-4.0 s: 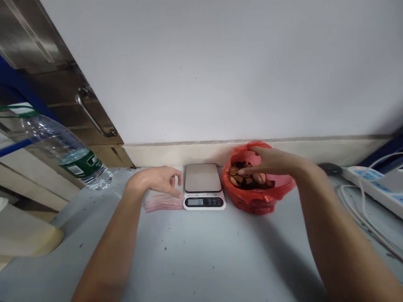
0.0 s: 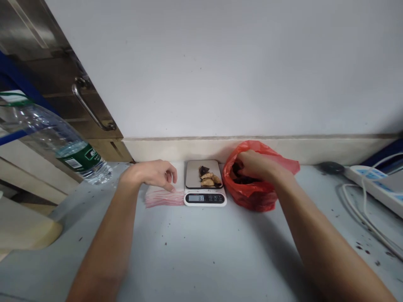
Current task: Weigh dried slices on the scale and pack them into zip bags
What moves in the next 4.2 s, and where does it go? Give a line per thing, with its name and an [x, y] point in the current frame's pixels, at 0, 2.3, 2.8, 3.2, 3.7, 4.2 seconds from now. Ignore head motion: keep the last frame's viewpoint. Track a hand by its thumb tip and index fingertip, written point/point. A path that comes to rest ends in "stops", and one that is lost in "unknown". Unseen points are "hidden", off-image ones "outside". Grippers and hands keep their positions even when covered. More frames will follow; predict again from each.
clear zip bag: hidden hidden [178, 171] [192, 165] [182, 164] [179, 171]
left hand: [174, 192]/[171, 186] [162, 189]/[171, 185] [181, 168]/[179, 154] [193, 152]/[181, 143] [186, 178]/[187, 151] [183, 185]/[184, 161]

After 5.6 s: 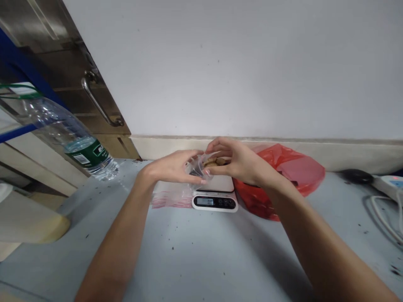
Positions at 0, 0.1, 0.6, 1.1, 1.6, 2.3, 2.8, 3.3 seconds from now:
clear zip bag: [196, 167] [198, 165] [200, 166] [205, 168] [223, 170] [225, 169] [236, 167] outside
bunch of tan and dark dried slices: [213, 162] [212, 157] [197, 173] [202, 184] [218, 186] [217, 181] [217, 174] [369, 147]
left hand: [209, 183]/[211, 158] [209, 180]/[211, 156] [212, 174]/[216, 151] [214, 170]/[219, 155] [210, 149]/[208, 155] [205, 144]/[204, 156] [228, 140]/[235, 148] [294, 185]/[291, 188]
right hand: [204, 172]/[206, 155] [204, 165]/[208, 149] [210, 145]/[206, 145] [211, 156]/[223, 159] [229, 152]/[224, 149] [237, 149]/[241, 155] [239, 168]/[234, 164] [387, 168]/[349, 146]

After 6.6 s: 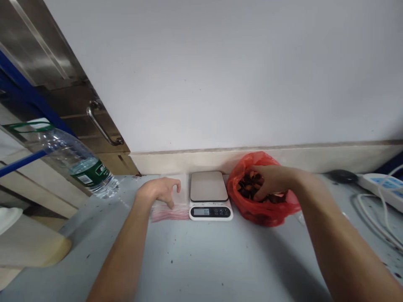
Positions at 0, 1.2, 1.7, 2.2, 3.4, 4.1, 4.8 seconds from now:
clear zip bag: hidden hidden hidden hidden hidden [178, 178] [190, 182]
dark dried slices: hidden hidden [258, 174] [259, 178] [209, 189] stops
left hand: [168, 209]/[176, 195] [163, 202]/[179, 199] [166, 204]/[180, 200] [167, 202]/[180, 198] [181, 188]/[186, 176] [175, 174]/[174, 169] [199, 209]/[202, 158]

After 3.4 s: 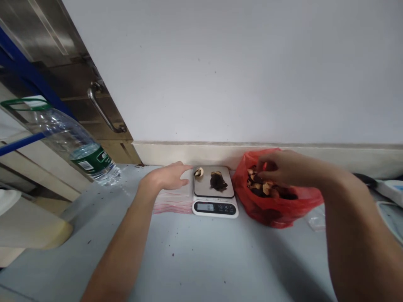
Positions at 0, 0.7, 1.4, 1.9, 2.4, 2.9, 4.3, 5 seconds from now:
clear zip bag: hidden [185, 171] [198, 176] [191, 175] [192, 174] [179, 178] [233, 185] [202, 168]
dark dried slices: [218, 181] [218, 181] [218, 181] [219, 178] [196, 175] [167, 190] [233, 191] [184, 181]
pale dried slice: [199, 174] [199, 174] [199, 174] [199, 174] [202, 172] [205, 171] [229, 195] [192, 178]
left hand: [186, 181]/[191, 169] [181, 166]/[180, 160] [207, 205]/[211, 150] [200, 192]/[195, 175] [206, 190]/[198, 178] [191, 184]/[187, 177] [223, 160]/[223, 169] [188, 146]/[186, 156]
right hand: [259, 175]/[269, 181] [200, 170]/[192, 172] [196, 171]/[206, 178] [221, 185]/[212, 185] [200, 177]/[198, 161] [207, 176]/[195, 174] [234, 163]/[233, 170] [259, 161]/[261, 164]

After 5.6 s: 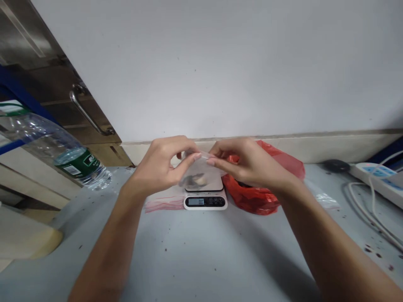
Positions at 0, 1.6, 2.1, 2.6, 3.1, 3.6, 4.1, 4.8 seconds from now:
clear zip bag: [200, 170] [315, 174] [307, 190] stops
dark dried slices: [190, 181] [310, 174] hidden hidden hidden hidden hidden hidden
bunch of brown dried slices: hidden hidden hidden hidden [258, 157] [209, 164] [200, 171] [203, 176]
left hand: [199, 154]/[198, 162] [259, 191]/[258, 196] [231, 183]/[229, 191] [225, 180]/[231, 183] [216, 179]/[222, 180] [179, 177]/[182, 174] [181, 179]/[184, 174] [178, 187]/[176, 180]
right hand: [203, 162]/[213, 168] [303, 177]/[285, 162] [247, 180]/[241, 177] [254, 173]/[255, 177] [251, 167]/[254, 170] [209, 171]/[201, 172] [196, 176]/[195, 169] [198, 179]/[198, 162]

